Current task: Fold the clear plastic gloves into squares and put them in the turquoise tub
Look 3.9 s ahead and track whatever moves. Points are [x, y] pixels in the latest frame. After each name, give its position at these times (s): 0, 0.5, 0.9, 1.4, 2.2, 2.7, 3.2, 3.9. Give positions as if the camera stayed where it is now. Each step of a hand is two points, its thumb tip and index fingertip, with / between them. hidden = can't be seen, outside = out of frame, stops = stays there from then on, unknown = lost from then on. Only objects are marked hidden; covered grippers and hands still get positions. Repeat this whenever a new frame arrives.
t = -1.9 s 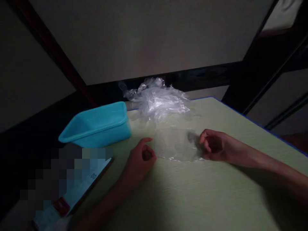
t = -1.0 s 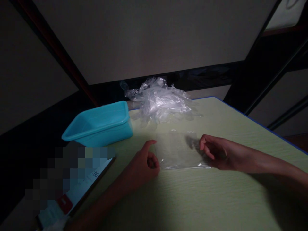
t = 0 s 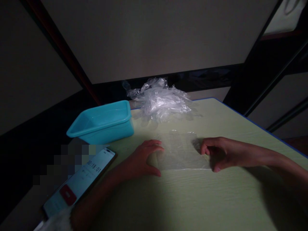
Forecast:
left hand: [160, 176]/[165, 153] [153, 143]/[155, 139] [155, 135]/[156, 135] [154, 134]/[156, 137] [172, 147]/[176, 145] [183, 161]/[178, 141] [188, 170]/[176, 140] [169, 155]/[164, 136]
right hand: [215, 171]/[208, 159] [197, 132]/[200, 135] [195, 129]/[195, 134] [196, 127]/[193, 134] [193, 141]/[185, 135] [182, 159]/[175, 140] [183, 167]/[175, 141] [192, 160]/[181, 139]

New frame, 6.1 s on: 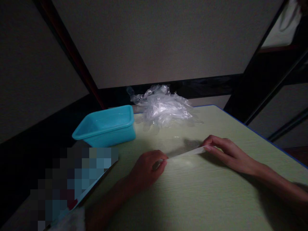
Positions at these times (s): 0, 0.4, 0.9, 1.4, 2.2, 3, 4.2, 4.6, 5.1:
clear plastic glove: [185, 153] [187, 152] [193, 167] [200, 182] [181, 168] [176, 168] stops
left hand: [164, 161]/[168, 164] [161, 153]/[164, 157] [158, 154]/[160, 162] [160, 155]/[156, 164] [159, 148]/[156, 150] [160, 149]/[156, 151] [152, 151]/[154, 145] stops
right hand: [204, 146]/[206, 153] [210, 141]/[211, 147] [225, 146]/[224, 149] [232, 146]/[234, 152] [191, 142]/[193, 144] [206, 179]/[209, 186] [194, 149]/[185, 144] [195, 148]/[184, 142] [204, 151]/[190, 152]

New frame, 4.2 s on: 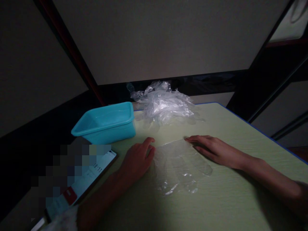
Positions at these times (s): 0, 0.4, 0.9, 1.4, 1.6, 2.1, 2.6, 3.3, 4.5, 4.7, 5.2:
clear plastic glove: [178, 166] [177, 165] [178, 165] [172, 159] [171, 159] [171, 156] [172, 155] [172, 159] [171, 160] [174, 160] [175, 160]
left hand: [152, 148]/[154, 143] [153, 149]/[155, 143] [154, 150]/[156, 143] [153, 146]/[155, 137] [153, 145]/[155, 136] [159, 149]/[163, 140] [174, 173]/[176, 176] [159, 166]/[164, 172] [153, 147]/[158, 147] [156, 152]/[162, 151] [172, 180]/[171, 152]
right hand: [195, 147]/[185, 142] [196, 146]/[185, 139] [205, 148]/[191, 150] [203, 166]/[189, 169] [202, 176]/[185, 178] [202, 171]/[182, 171] [200, 148]/[185, 141] [210, 166]/[194, 170] [187, 173]/[179, 139] [188, 173]/[182, 138] [189, 174]/[181, 142]

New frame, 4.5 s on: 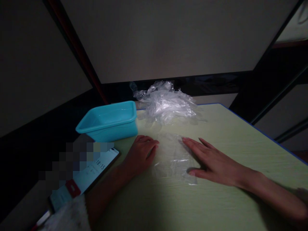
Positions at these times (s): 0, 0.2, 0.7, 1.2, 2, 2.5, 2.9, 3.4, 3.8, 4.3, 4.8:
left hand: [156, 146]/[160, 146] [158, 151]/[164, 150] [173, 179]/[173, 152] [172, 166]/[171, 143] [165, 151]/[167, 138] [179, 170]/[187, 176] [180, 172]/[186, 176] [181, 174]/[186, 177] [159, 138]/[162, 141] [170, 153]/[174, 158] [169, 157]/[176, 156]
right hand: [189, 173]/[182, 139] [190, 173]/[185, 139] [190, 174]/[183, 142] [190, 170]/[183, 138] [191, 171]/[178, 146] [198, 187]/[200, 195] [197, 184]/[199, 194] [202, 189]/[205, 198] [199, 185]/[203, 194] [198, 182]/[202, 192] [205, 183]/[196, 186]

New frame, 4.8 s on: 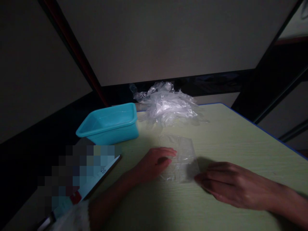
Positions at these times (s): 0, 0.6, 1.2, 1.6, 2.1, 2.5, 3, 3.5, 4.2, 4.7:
clear plastic glove: [179, 160] [177, 161] [181, 175] [182, 183] [181, 176] [181, 169] [180, 164] [180, 164] [179, 159] [180, 159]
left hand: [171, 160]/[178, 159] [168, 157]/[176, 155] [171, 154]/[176, 155] [170, 162]/[172, 166] [167, 155]/[173, 165] [167, 150]/[172, 165] [169, 160]/[169, 164] [164, 159]/[165, 154] [164, 149]/[164, 143] [164, 147]/[163, 139]
right hand: [210, 188]/[200, 191] [206, 187]/[194, 186] [211, 203]/[209, 215] unknown

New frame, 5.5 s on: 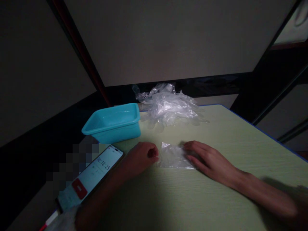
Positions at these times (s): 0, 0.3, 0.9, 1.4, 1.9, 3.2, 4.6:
left hand: [157, 158]/[157, 159] [156, 166]/[157, 169] [157, 162]/[159, 165] [157, 163]/[160, 148] [153, 164]/[158, 149] [189, 183]/[190, 158] [168, 165]/[175, 161]
right hand: [189, 156]/[183, 152] [188, 158]/[181, 152] [188, 159]/[181, 153] [188, 159]/[182, 150] [191, 154]/[184, 148] [210, 189]/[190, 154] [212, 197]/[195, 191]

